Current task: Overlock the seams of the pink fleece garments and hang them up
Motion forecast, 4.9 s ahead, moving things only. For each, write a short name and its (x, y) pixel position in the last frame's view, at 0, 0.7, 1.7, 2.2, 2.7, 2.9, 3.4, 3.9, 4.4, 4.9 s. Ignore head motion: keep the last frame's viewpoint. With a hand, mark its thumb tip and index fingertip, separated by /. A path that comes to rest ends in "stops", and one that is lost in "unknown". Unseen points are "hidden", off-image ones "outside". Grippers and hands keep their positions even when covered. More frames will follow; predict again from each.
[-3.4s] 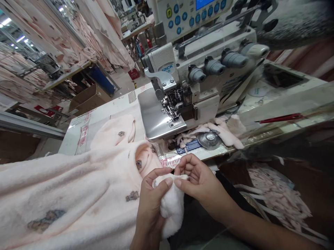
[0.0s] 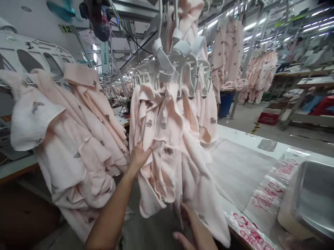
pink fleece garment: (170, 153) (167, 155) (231, 178) (222, 159) (230, 161) (234, 162) (236, 164) (234, 164) (234, 164) (240, 165)
left hand: (151, 146)/(150, 143) (161, 183)/(157, 186) (276, 155)/(278, 146) outside outside outside outside outside outside outside
right hand: (177, 224)/(176, 207) (160, 221)/(158, 216) outside outside outside outside outside outside outside outside

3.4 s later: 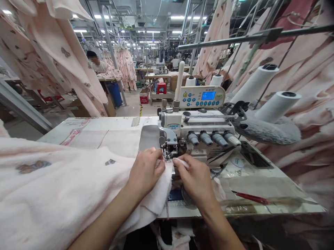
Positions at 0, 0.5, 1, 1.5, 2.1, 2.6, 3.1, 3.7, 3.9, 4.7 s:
pink fleece garment: (65, 186) (67, 186) (58, 191) (69, 184) (64, 187) (51, 202) (46, 197) (57, 179) (46, 170) (11, 215)
left hand: (160, 159)/(162, 163) (160, 157)/(162, 160) (157, 157)/(159, 160) (159, 157)/(159, 161) (158, 197)/(166, 192) (169, 207)/(176, 200) (155, 159)/(154, 152) (151, 136)/(150, 134) (148, 128)/(146, 127) (196, 230)/(177, 209)
right hand: (176, 159)/(175, 164) (178, 159)/(175, 162) (164, 181)/(163, 194) (174, 179)/(171, 163) (171, 197)/(168, 197) (176, 202)/(172, 217) (181, 195)/(173, 195) (176, 167)/(173, 166) (172, 183)/(168, 178) (192, 189)/(177, 186)

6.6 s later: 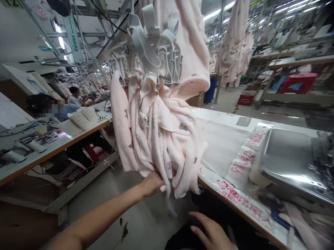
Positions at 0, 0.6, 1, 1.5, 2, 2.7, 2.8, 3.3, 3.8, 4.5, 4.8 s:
pink fleece garment: (159, 135) (185, 143) (204, 128) (227, 129) (234, 129) (240, 131) (228, 132) (235, 133) (237, 133) (266, 138) (268, 138)
left hand: (166, 185)/(165, 184) (206, 132)/(226, 124) outside (327, 173)/(319, 175) (322, 169)/(318, 170) (321, 166)/(317, 168) (321, 167)/(314, 167) (325, 168)/(318, 170) (318, 160)/(316, 163) outside outside
right hand: (192, 226)/(187, 214) outside outside outside outside outside outside outside outside outside outside

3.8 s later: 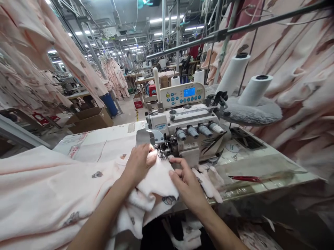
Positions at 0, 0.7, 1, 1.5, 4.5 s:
pink fleece garment: (68, 193) (65, 205) (63, 206) (58, 204) (121, 208)
left hand: (153, 152)/(153, 155) (165, 197)/(172, 197) (167, 203)/(174, 195) (151, 154)/(151, 150) (172, 230)/(181, 211)
right hand: (170, 169)/(168, 161) (173, 195)/(174, 176) (176, 203)/(174, 174) (182, 192)/(173, 191) (187, 237)/(181, 236)

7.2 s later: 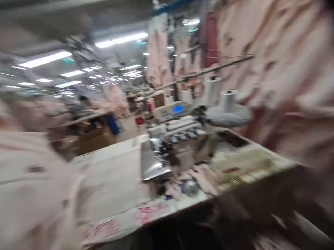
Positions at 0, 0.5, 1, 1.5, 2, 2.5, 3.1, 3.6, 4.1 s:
long pink fleece strip: hidden outside (244, 215) (152, 184) (137, 204) (135, 203) (133, 204) (135, 205) (131, 200)

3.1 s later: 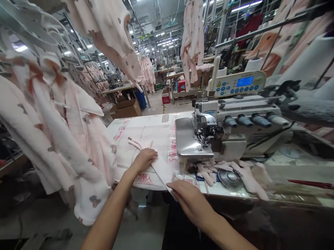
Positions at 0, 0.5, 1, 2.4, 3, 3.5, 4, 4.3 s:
long pink fleece strip: (162, 169) (162, 170) (161, 166) (192, 163) (203, 154) (201, 154) (206, 151) (206, 151)
left hand: (154, 159)/(159, 158) (152, 156)/(154, 156) (150, 147)/(152, 148) (189, 145)/(187, 149) (197, 139)/(196, 141) (197, 137)/(195, 138) (195, 130)/(196, 131) (195, 128)/(197, 128)
right hand: (178, 188)/(169, 183) (176, 176)/(176, 171) (172, 173)/(171, 164) (198, 165)/(194, 170) (206, 163)/(211, 162) (210, 162)/(206, 165) (217, 157)/(218, 158) (216, 153)/(219, 157)

